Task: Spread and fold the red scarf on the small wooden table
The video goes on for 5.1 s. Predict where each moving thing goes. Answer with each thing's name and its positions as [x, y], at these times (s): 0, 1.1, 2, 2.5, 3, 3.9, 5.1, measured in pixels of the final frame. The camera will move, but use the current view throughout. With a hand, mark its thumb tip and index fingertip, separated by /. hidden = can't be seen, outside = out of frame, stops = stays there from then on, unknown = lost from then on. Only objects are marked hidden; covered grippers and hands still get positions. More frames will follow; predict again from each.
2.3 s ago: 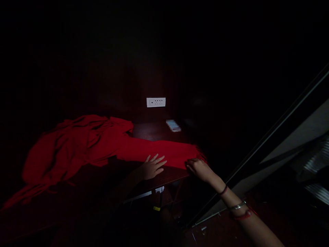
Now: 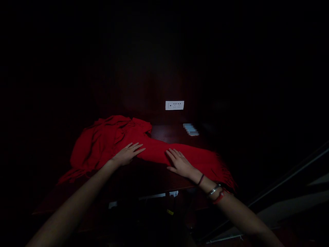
red fringed scarf: [152, 150] [154, 145] [146, 162] [146, 159] [157, 160] [147, 158] [147, 160]
left hand: [134, 156]/[145, 148] [122, 124]/[124, 120] [128, 170]/[129, 157] [172, 157]/[172, 150] [172, 150]/[172, 150] [173, 157]/[175, 150] [170, 174]/[172, 173]
right hand: [168, 168]/[167, 152] [164, 138]/[158, 134] [196, 160]/[194, 151] [197, 150]/[198, 151] [198, 146]/[197, 146] [205, 151]/[201, 148] [207, 172]/[202, 169]

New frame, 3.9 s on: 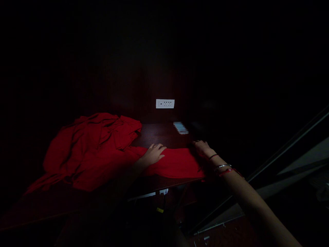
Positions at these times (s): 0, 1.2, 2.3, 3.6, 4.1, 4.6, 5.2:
red fringed scarf: [136, 158] [136, 159] [137, 159] [146, 162] [156, 159] [142, 163] [147, 162]
left hand: [164, 155]/[166, 149] [161, 173]/[162, 172] [165, 165]/[167, 164] [142, 150]/[145, 143] [92, 157]/[92, 160] [93, 156]/[95, 153] [88, 165]/[89, 158]
right hand: [195, 148]/[191, 146] [196, 168]/[191, 166] [185, 168]/[182, 162] [170, 149]/[169, 147] [120, 163]/[119, 155] unknown

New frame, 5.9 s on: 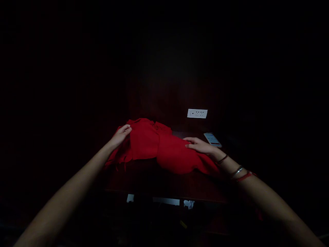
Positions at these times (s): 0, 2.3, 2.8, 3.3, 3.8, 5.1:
red fringed scarf: [180, 155] [172, 169] [172, 166] [175, 169] [179, 172] [211, 157]

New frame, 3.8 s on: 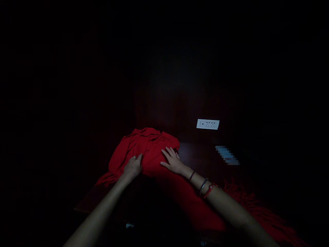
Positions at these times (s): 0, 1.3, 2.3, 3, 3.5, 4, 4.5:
red fringed scarf: [188, 196] [234, 175] [241, 186] [257, 193] [271, 209] [279, 232] [261, 218]
right hand: [161, 162]/[162, 150] [228, 151]/[230, 147] [243, 176]/[251, 169] [273, 213]/[269, 211] [289, 199]/[295, 187] [305, 223]/[289, 208] [241, 175]/[247, 165]

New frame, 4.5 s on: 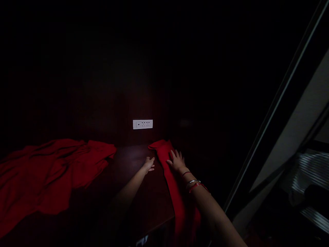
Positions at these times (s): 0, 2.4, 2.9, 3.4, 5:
red fringed scarf: [176, 187] [172, 173] [172, 173] [170, 169] [165, 162]
right hand: [168, 160]/[172, 151] [155, 156]/[161, 147] [154, 151]/[158, 145] [158, 155]/[160, 149] unknown

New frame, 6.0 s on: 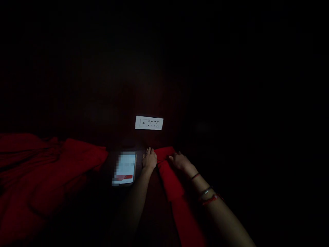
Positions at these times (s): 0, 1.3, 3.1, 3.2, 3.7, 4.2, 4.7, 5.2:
red fringed scarf: [177, 193] [201, 240] [195, 222] [198, 235] [197, 234] [198, 235] [194, 235] [182, 201]
left hand: [156, 153]/[154, 150] [181, 222]/[179, 200] [175, 179]/[172, 165] [175, 180]/[175, 169] [173, 214]/[179, 208] [177, 224]/[181, 205] [160, 164]/[159, 156] [161, 156]/[160, 153]

